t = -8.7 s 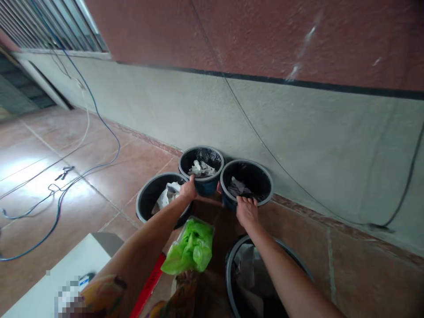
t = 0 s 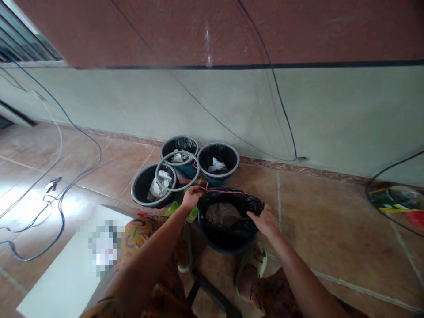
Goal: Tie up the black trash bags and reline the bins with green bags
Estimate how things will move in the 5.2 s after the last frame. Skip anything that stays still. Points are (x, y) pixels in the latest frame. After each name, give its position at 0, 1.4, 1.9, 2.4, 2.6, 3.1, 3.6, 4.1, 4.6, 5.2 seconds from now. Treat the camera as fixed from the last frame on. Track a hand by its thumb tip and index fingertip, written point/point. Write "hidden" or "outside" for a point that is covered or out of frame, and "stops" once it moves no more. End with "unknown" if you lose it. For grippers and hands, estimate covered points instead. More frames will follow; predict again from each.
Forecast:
black trash bag with red drawstring: (229, 215) (237, 217) (233, 217) (235, 212) (230, 214) (230, 215) (235, 215) (226, 220) (225, 222) (228, 223)
left hand: (203, 194)/(202, 190) (205, 211)/(207, 213) (208, 214)/(206, 203) (219, 237)/(219, 239) (220, 240)/(219, 241) (216, 240)/(213, 242) (217, 240)/(215, 241) (215, 238)/(213, 242) (209, 238)/(214, 236) (216, 203)/(219, 207)
right hand: (250, 213)/(263, 207) (279, 222)/(276, 216) (260, 228)/(261, 229) unknown

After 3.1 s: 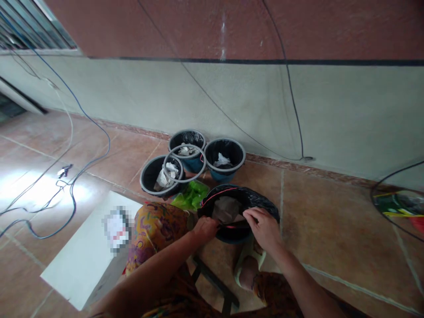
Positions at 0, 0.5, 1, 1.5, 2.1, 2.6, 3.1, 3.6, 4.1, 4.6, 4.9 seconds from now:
black trash bag with red drawstring: (235, 206) (239, 207) (231, 210) (230, 212) (233, 213) (235, 217) (234, 220) (232, 214) (231, 211) (232, 213) (232, 214)
left hand: (220, 228)/(217, 231) (221, 229)/(219, 230) (219, 227)/(217, 231) (214, 227)/(218, 225) (222, 194)/(224, 198) (233, 195)/(239, 195) (246, 217)/(244, 216) (244, 197)/(240, 207) (240, 196)/(242, 199) (241, 200)/(245, 201) (241, 197)/(236, 196)
right hand: (247, 214)/(244, 217) (233, 227)/(231, 228) (232, 229)/(227, 228) (230, 242)/(233, 248) (254, 219)/(248, 213) (265, 201)/(255, 204) (245, 207)/(241, 201) (246, 200)/(240, 199) (245, 202)/(244, 204) (240, 199)/(235, 201) (240, 198)/(235, 202)

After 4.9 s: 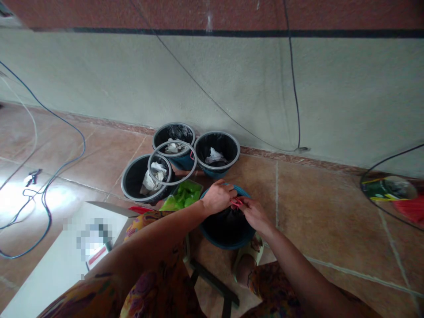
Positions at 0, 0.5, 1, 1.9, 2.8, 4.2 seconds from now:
left hand: (237, 200)/(232, 199) (219, 204)/(208, 209) (238, 208)/(236, 206) (233, 204)/(234, 203) (230, 202)/(235, 204) (229, 211)/(228, 213)
right hand: (237, 202)/(232, 206) (253, 208)/(250, 212) (239, 200)/(232, 201) (234, 205)/(233, 210) (236, 204)/(230, 205) (238, 211)/(231, 209)

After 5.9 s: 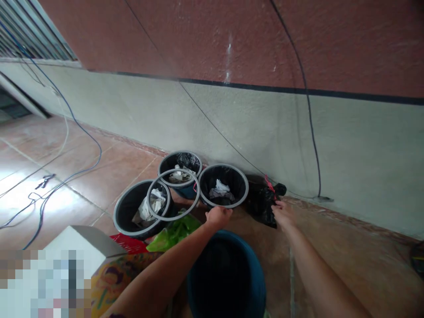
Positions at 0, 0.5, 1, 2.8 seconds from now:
green plastic bag: (174, 234) (174, 234) hidden (223, 286)

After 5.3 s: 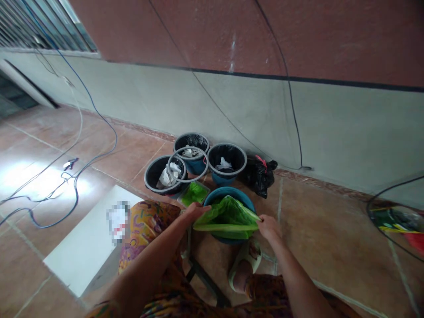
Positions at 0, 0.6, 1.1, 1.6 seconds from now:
left hand: (209, 210)/(205, 215) (191, 205)/(190, 200) (210, 196)/(212, 196) (209, 192)/(212, 190)
right hand: (258, 219)/(257, 221) (265, 230)/(262, 232) (261, 219)/(262, 226) (261, 214)/(262, 219)

